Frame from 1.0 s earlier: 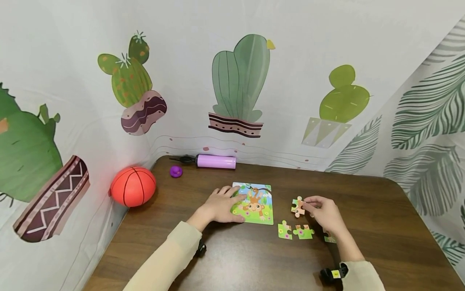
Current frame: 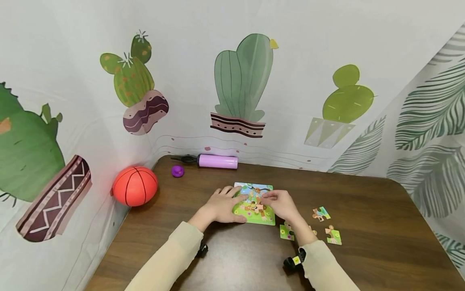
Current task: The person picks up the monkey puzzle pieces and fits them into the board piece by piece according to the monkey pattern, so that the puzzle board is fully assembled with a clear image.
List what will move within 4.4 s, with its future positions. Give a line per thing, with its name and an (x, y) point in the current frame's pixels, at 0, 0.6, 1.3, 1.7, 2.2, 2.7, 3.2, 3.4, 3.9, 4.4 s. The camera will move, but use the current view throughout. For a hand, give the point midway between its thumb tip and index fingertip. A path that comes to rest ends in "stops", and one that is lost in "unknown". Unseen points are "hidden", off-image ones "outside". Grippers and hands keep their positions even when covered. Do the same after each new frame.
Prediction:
right hand: (263, 200) (258, 198) (258, 198) (264, 199) (279, 199) (302, 199) (321, 205) (322, 209) (321, 212) (321, 214)

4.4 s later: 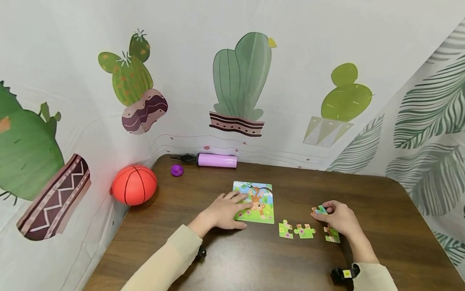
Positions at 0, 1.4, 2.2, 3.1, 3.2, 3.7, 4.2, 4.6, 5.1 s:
blue, green and orange puzzle piece: (319, 211) (318, 208) (282, 202) (265, 200) stops
right hand: (320, 212) (325, 203) (289, 198) (269, 196) (269, 196) (274, 198) (285, 214) (287, 227) (288, 232)

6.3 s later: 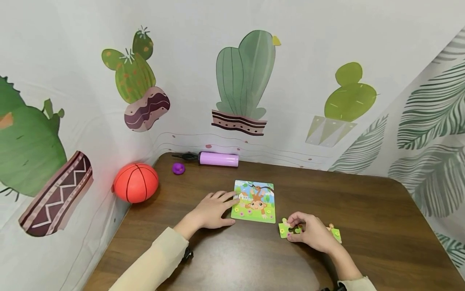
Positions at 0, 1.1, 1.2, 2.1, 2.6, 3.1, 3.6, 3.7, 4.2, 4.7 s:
green corner puzzle piece with flowers: (286, 230) (269, 215) (267, 213) (241, 209) (240, 209) stops
green and peach edge puzzle piece: (299, 230) (299, 230) (299, 230) (299, 230) (299, 230) (299, 230) (299, 230) (299, 230) (307, 231) (309, 231)
right hand: (289, 232) (275, 212) (272, 211) (247, 206) (246, 206) (251, 205) (280, 209) (286, 210) (306, 225) (307, 234)

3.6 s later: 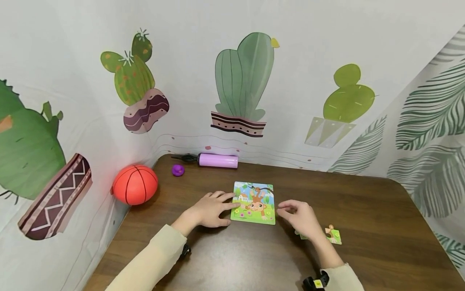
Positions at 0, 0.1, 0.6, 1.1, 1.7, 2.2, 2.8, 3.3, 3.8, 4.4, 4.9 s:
green and peach edge puzzle piece: (302, 235) (302, 235) (305, 232) (307, 232) (306, 232) (306, 232) (306, 231) (305, 231) (300, 228) (274, 213) (256, 211)
right hand: (279, 210) (286, 211) (305, 226) (307, 235) (308, 233) (308, 234) (309, 233) (309, 232) (307, 227) (282, 210) (264, 208)

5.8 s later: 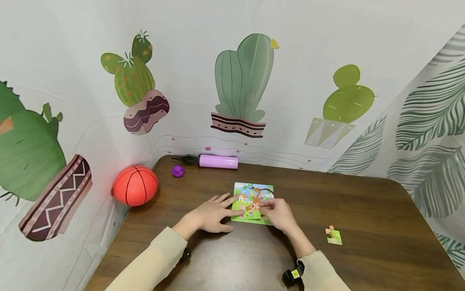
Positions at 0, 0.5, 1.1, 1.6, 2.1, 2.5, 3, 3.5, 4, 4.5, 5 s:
right hand: (260, 209) (260, 209) (274, 208) (298, 210) (324, 221) (331, 232) (335, 238) stops

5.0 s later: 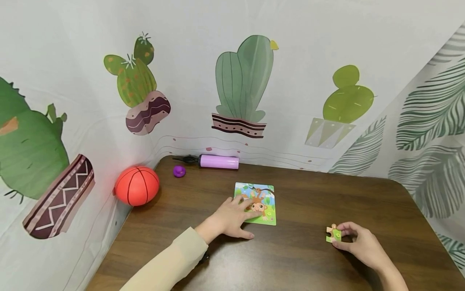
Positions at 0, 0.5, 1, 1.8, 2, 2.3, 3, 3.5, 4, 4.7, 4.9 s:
green and orange corner puzzle piece: (333, 234) (329, 232) (303, 218) (270, 212) (268, 212) stops
right hand: (335, 237) (334, 229) (307, 214) (274, 207) (272, 207) stops

